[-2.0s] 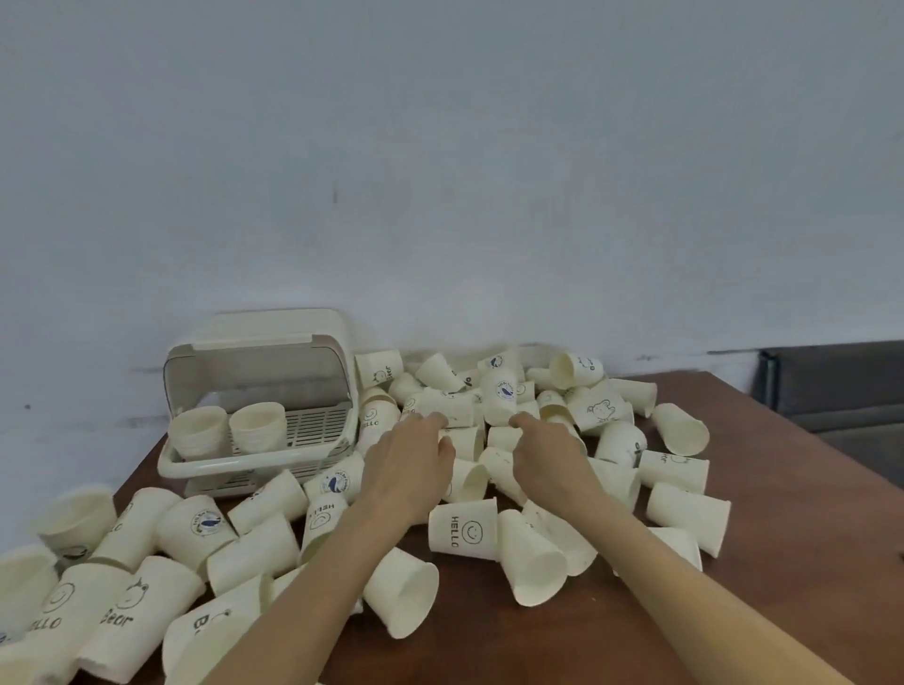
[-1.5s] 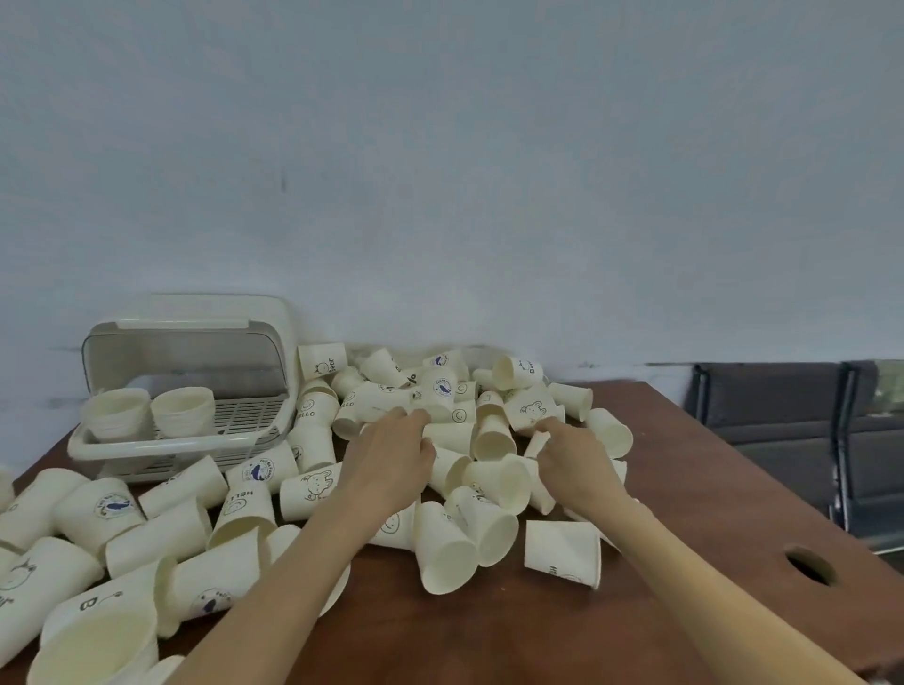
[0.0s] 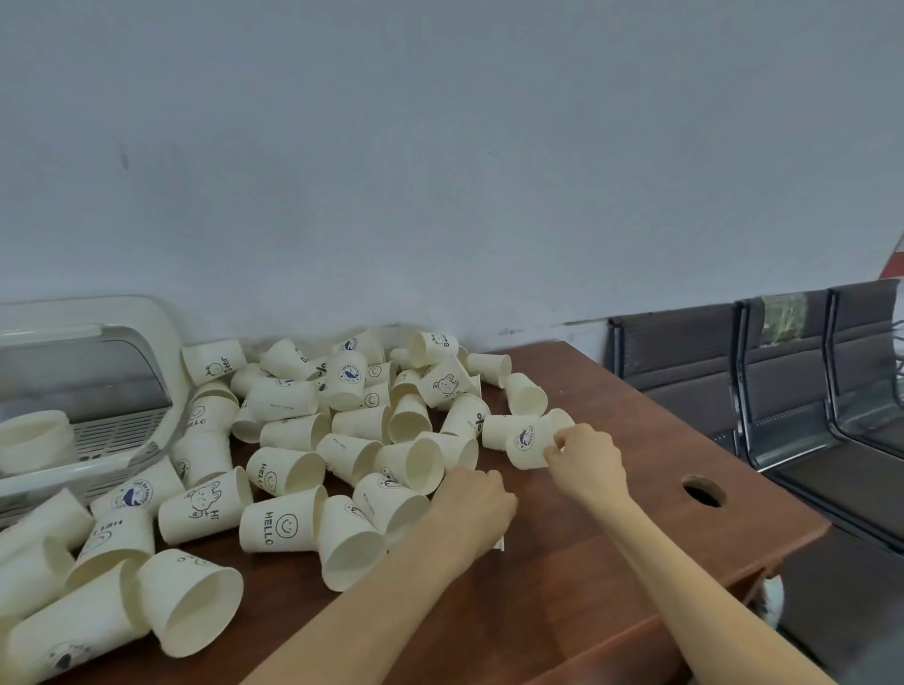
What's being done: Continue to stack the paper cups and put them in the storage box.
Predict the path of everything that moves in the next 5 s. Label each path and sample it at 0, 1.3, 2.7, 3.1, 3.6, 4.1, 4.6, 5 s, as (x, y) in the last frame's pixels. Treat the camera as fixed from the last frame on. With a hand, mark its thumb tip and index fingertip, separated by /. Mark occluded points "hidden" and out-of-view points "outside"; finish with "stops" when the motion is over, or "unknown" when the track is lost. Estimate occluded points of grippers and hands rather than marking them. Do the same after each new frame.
white paper cup: (496, 540) (127, 435) outside outside outside outside stops
white paper cup with round print: (538, 439) (216, 412) (18, 435) (25, 437) (22, 436) (31, 437) stops
left hand: (483, 498)/(496, 495) (118, 412)/(109, 435) outside outside outside outside (175, 413)/(174, 390) (302, 418)/(301, 399)
right hand: (558, 450)/(561, 466) (236, 393)/(239, 396) (56, 431)/(50, 436) (59, 457)/(40, 436) (59, 456)/(27, 423) (122, 428)/(106, 410) (302, 401)/(293, 377) (398, 402)/(392, 386)

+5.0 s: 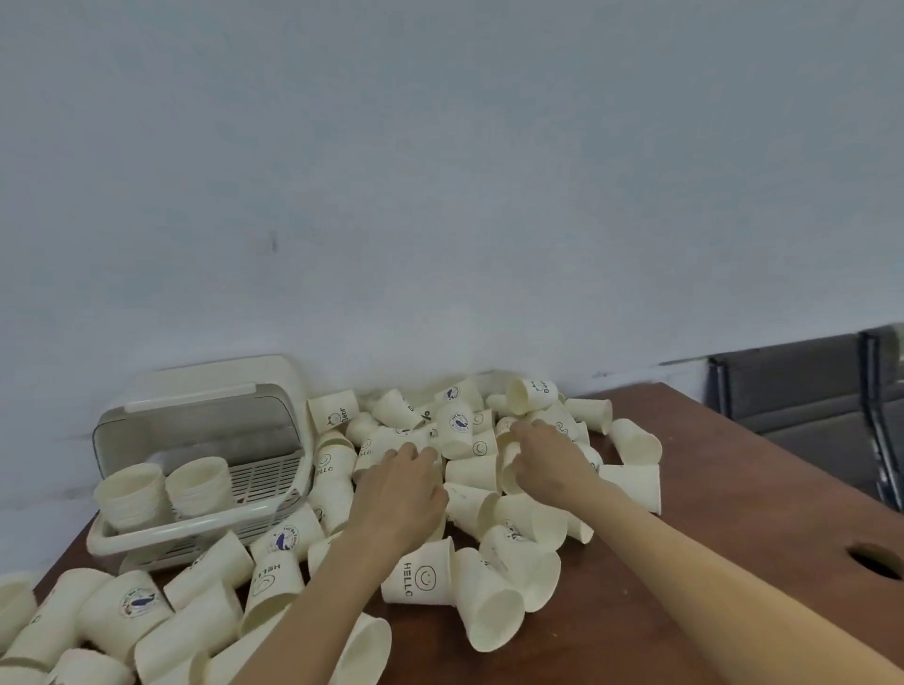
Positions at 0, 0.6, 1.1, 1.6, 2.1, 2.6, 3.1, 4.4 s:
paper cup with blue logo: (453, 428) (453, 428) (460, 415) (456, 418) (451, 421) (445, 425) (378, 471) (125, 520)
paper cup with cartoon animal: (555, 422) (555, 422) (538, 417) (528, 412) (507, 408) (479, 411) (428, 436) (167, 437)
left hand: (441, 471)/(435, 451) (469, 447)/(463, 430) (463, 421)/(455, 413) (459, 405)/(454, 402) (455, 398)/(456, 399) (428, 405)/(434, 413) (361, 438)/(372, 445) (87, 520)/(103, 532)
right hand: (525, 453)/(515, 436) (568, 420)/(571, 419) (563, 425)/(559, 427) (554, 424)/(543, 424) (538, 415)/(525, 415) (512, 407)/(504, 415) (456, 423)/(449, 431) (180, 432)/(193, 438)

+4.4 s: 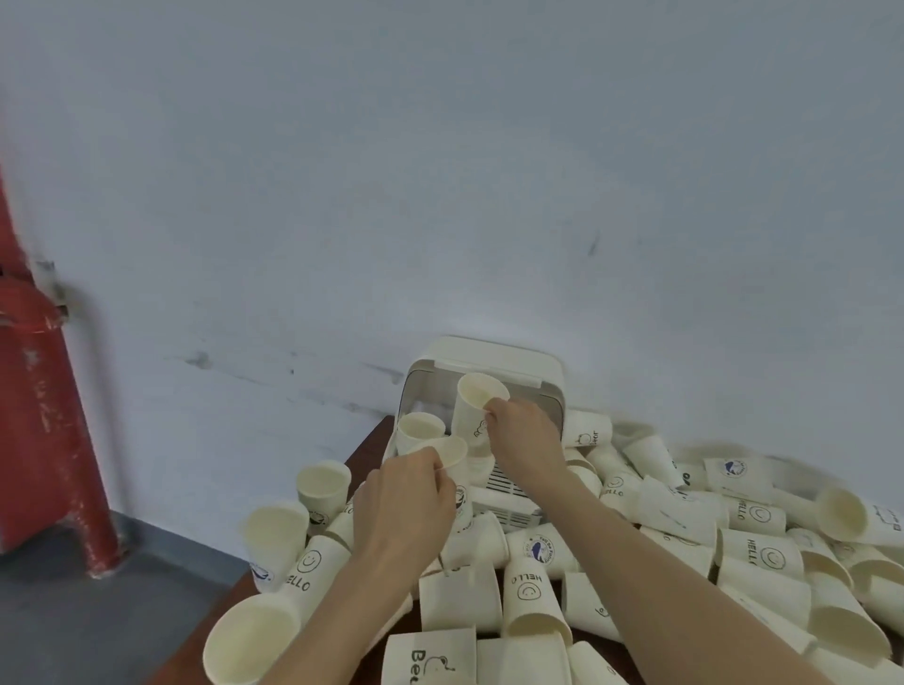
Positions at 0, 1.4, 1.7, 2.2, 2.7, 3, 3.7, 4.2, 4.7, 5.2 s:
paper cup with blue logo: (451, 473) (433, 396) (425, 429) stops
paper cup with cartoon animal: (477, 407) (470, 447) stops
HELLO smiley paper cup: (679, 681) (679, 681) (679, 681) (679, 681) (679, 681) (679, 681) (679, 681) (679, 681) (679, 681) outside
left hand: (439, 464)/(441, 478) (421, 393)/(427, 407) (413, 431)/(419, 434) (442, 441)/(437, 434) (489, 485)/(484, 460) (539, 524)/(537, 491) (627, 591)/(626, 550) (708, 609)/(707, 579) (764, 633)/(776, 622) (732, 675)/outside
right hand: (492, 407)/(493, 415) (482, 475)/(477, 453) (482, 478)/(478, 453) (487, 487)/(484, 440) (589, 526)/(572, 492) (658, 577)/(633, 549) (779, 644)/(748, 584) (882, 675)/(846, 617) outside outside

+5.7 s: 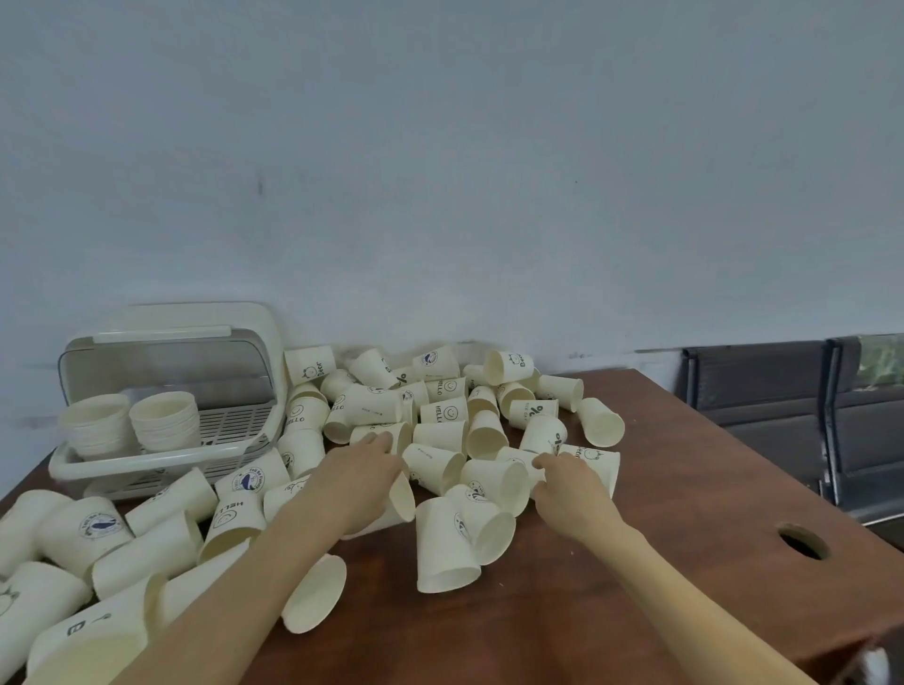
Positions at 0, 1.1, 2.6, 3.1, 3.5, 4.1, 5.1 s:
HELLO smiley paper cup: (387, 506) (401, 465) (159, 424) (87, 417) (79, 410) (73, 379) (117, 409)
white paper cup: (496, 484) (490, 468) (229, 399) (155, 374) (161, 414) stops
left hand: (380, 476)/(392, 473) (386, 440)/(388, 442) (121, 408)/(119, 424) (41, 404)/(39, 415) (18, 391)/(20, 399) (26, 374)/(28, 390) (69, 431)/(79, 417)
right hand: (548, 483)/(538, 467) (506, 479)/(508, 483) (239, 394)/(244, 412) (161, 366)/(174, 381) (181, 414)/(181, 425) (175, 426)/(170, 428) (176, 430)/(167, 420)

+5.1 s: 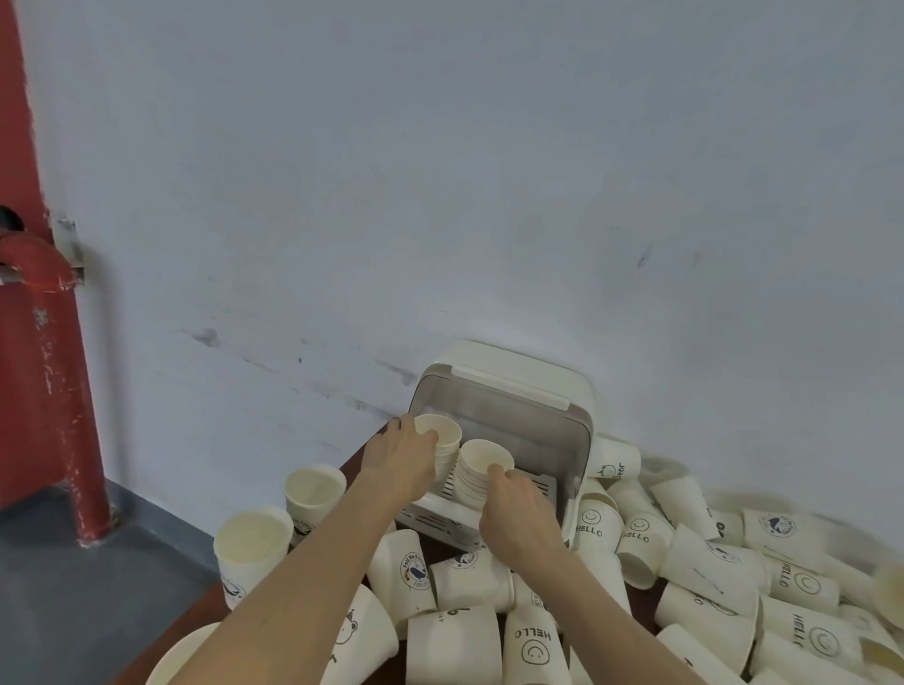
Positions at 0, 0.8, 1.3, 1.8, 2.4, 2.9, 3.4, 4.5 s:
paper cup with small print: (710, 571) (710, 571) (710, 571) (710, 571) (710, 571) (730, 578) (806, 590) outside
paper cup with bear print: outside outside outside outside outside outside outside (860, 568)
left hand: (414, 453)/(421, 439) (532, 461)/(529, 431) (725, 553)/(715, 503) (824, 643)/(814, 589) (747, 603)/(713, 565) (707, 568)/(712, 587) (783, 560)/(796, 582) outside/(894, 631)
right hand: (500, 499)/(492, 482) (605, 544)/(590, 517) (807, 633)/(779, 580) outside outside outside outside outside

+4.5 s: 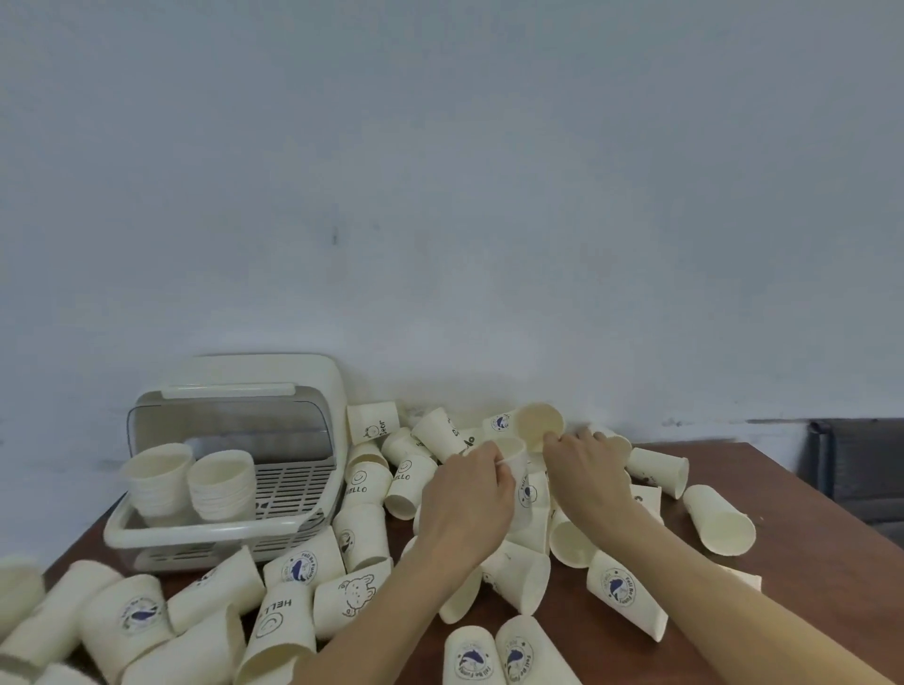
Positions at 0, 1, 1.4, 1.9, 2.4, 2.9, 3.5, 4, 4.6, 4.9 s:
paper cup with small print: (511, 476) (213, 500) (114, 495) (72, 489) (82, 419) (129, 458) (141, 470) (140, 467) (143, 470) (116, 475)
paper cup with bear print: (540, 431) (320, 463) (230, 427) (218, 446) (212, 473) (213, 474) (207, 471) (199, 472) (200, 471) (185, 478)
left hand: (501, 457)/(501, 470) (227, 494)/(230, 523) (134, 495)/(148, 521) (90, 495)/(110, 518) (91, 430)/(107, 450) (125, 456)/(136, 467) (139, 479)/(148, 480) (137, 477)/(147, 476) stops
right hand: (594, 502)/(561, 481) (349, 474)/(343, 484) (248, 439)/(254, 446) (248, 450)/(243, 452) (244, 486)/(237, 479) (239, 495)/(235, 481) (236, 490)/(230, 477) (236, 489)/(228, 477) (242, 490)/(233, 467) (241, 504)/(234, 480)

